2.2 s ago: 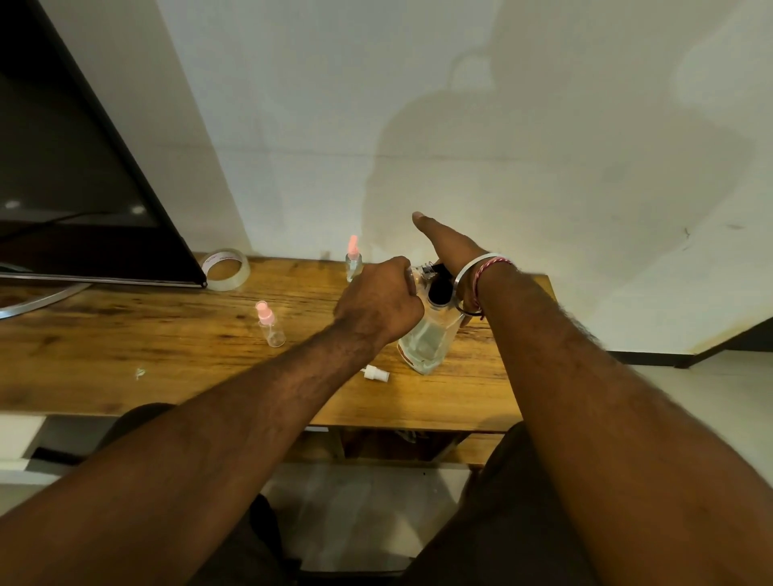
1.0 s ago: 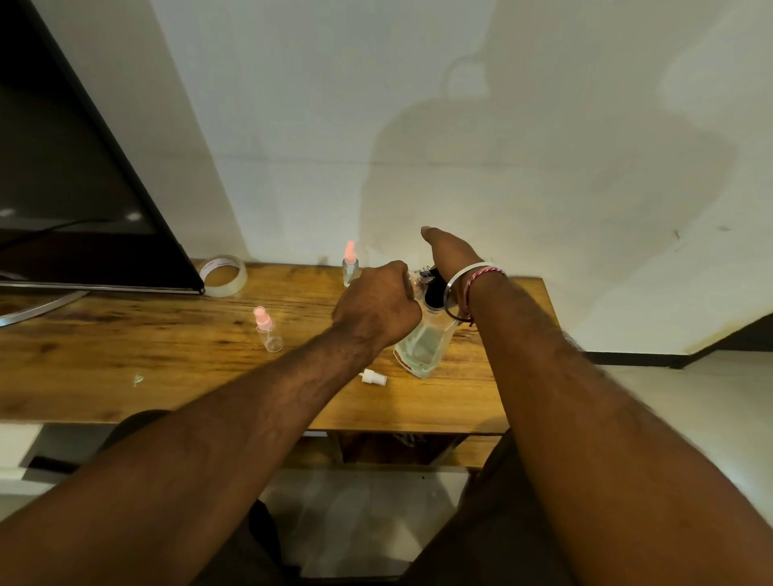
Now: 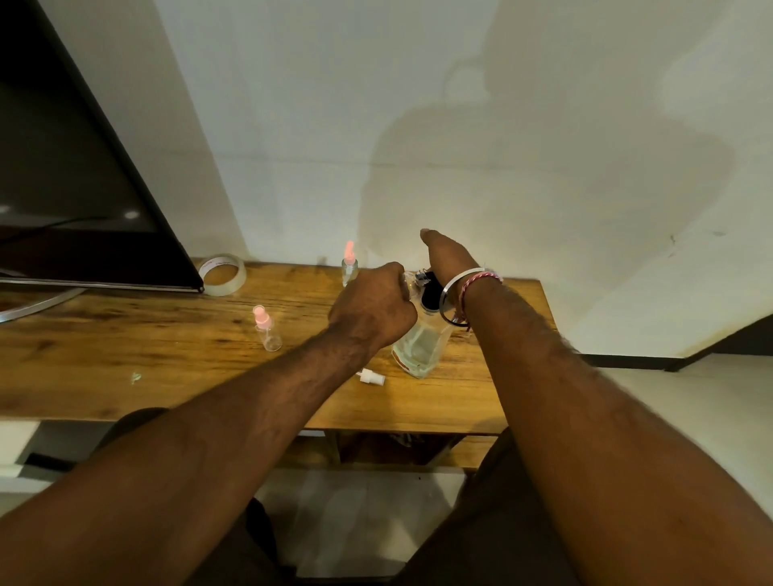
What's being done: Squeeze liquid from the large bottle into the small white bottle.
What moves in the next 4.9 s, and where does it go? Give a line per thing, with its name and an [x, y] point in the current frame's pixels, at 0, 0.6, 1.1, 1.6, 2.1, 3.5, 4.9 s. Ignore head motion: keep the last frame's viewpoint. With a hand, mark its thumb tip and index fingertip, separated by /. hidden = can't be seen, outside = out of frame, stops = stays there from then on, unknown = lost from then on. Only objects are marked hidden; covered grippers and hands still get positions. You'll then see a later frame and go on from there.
left hand: [400, 295]/[404, 292] [403, 299]/[405, 293] [403, 308]/[406, 300] [405, 300]/[407, 291] [402, 305]/[405, 296] [404, 308]/[406, 298] [404, 313]/[406, 299]
right hand: [422, 233]/[415, 258] [423, 232]/[419, 255] [428, 237]/[422, 271] [423, 220]/[429, 243] [425, 232]/[422, 259] [426, 230]/[420, 264] [432, 230]/[422, 270]

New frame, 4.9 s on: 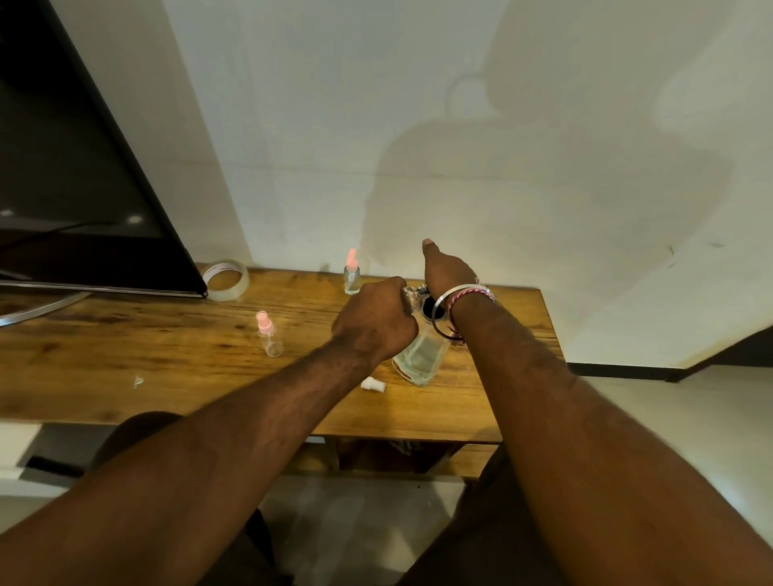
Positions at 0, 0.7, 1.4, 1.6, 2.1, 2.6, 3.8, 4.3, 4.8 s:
right hand: [433, 238]/[423, 277] [424, 230]/[424, 259] [430, 239]/[424, 276] [431, 240]/[429, 279] [427, 226]/[428, 260] [423, 238]/[420, 274] [417, 237]/[421, 258] [432, 245]/[425, 267] [421, 234]/[418, 260]

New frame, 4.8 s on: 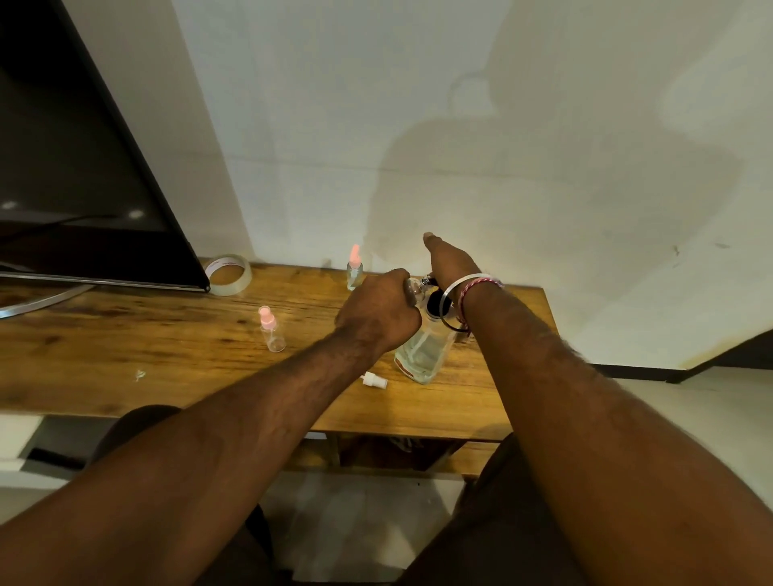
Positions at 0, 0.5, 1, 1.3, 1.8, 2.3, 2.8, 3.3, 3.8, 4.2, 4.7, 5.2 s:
right hand: [427, 230]/[423, 257] [438, 221]/[423, 268] [434, 224]/[429, 288] [436, 218]/[424, 274] [437, 233]/[427, 269] [437, 238]/[428, 277] [435, 235]/[433, 259] [437, 236]/[433, 260] [434, 240]/[429, 282] [437, 237]/[436, 257] [438, 234]/[430, 267] [438, 236]/[429, 278]

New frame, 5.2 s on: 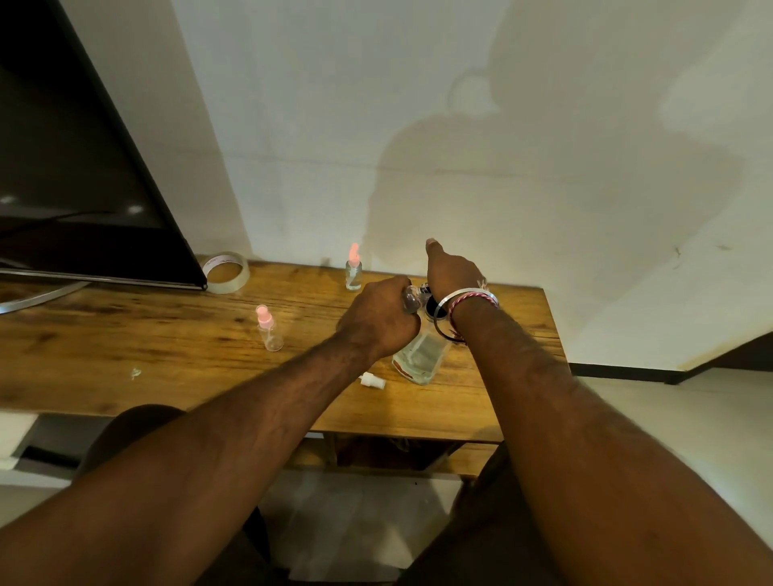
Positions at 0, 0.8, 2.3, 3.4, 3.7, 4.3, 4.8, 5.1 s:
right hand: [438, 236]/[428, 278] [431, 229]/[429, 256] [430, 235]/[426, 255] [429, 227]/[432, 251] [433, 232]/[426, 257] [435, 235]/[426, 280] [428, 233]/[431, 256] [431, 237]/[429, 260]

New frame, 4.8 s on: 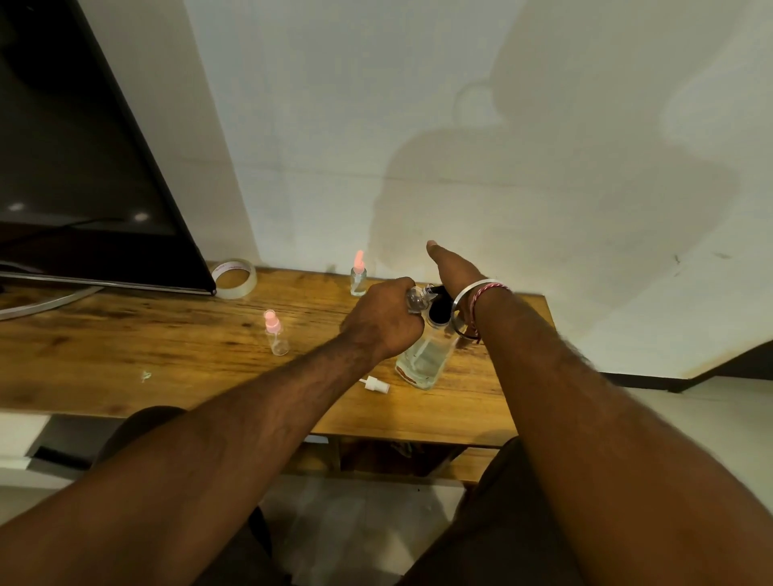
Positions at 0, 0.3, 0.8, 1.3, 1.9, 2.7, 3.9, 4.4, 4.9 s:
right hand: [431, 241]/[433, 263] [433, 245]/[432, 267] [438, 246]/[431, 286] [440, 235]/[435, 258] [443, 244]/[434, 275] [433, 227]/[434, 259] [437, 243]/[429, 281] [429, 241]/[431, 264] [432, 249]/[428, 277]

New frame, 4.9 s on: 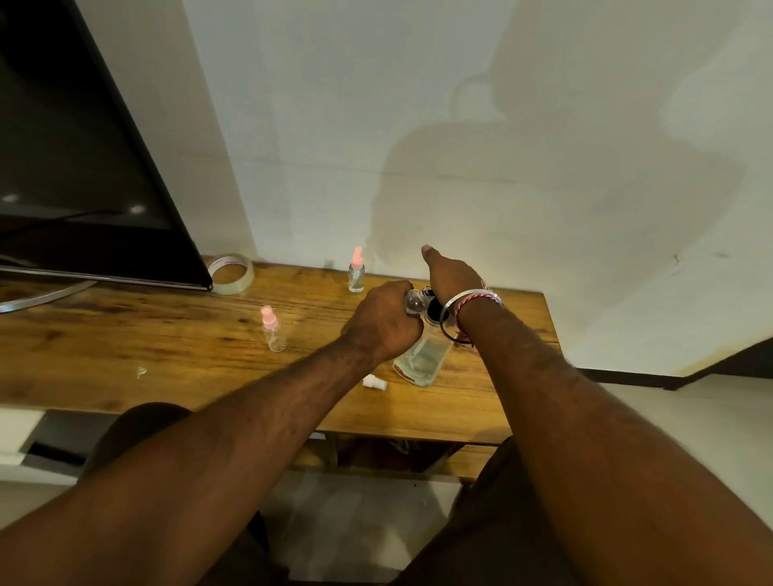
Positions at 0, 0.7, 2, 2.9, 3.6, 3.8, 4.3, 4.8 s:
right hand: [433, 246]/[428, 274] [426, 229]/[430, 251] [421, 234]/[424, 260] [427, 252]/[424, 278] [432, 250]/[428, 256] [436, 263]/[432, 273] [441, 266]/[436, 286] [428, 238]/[429, 265]

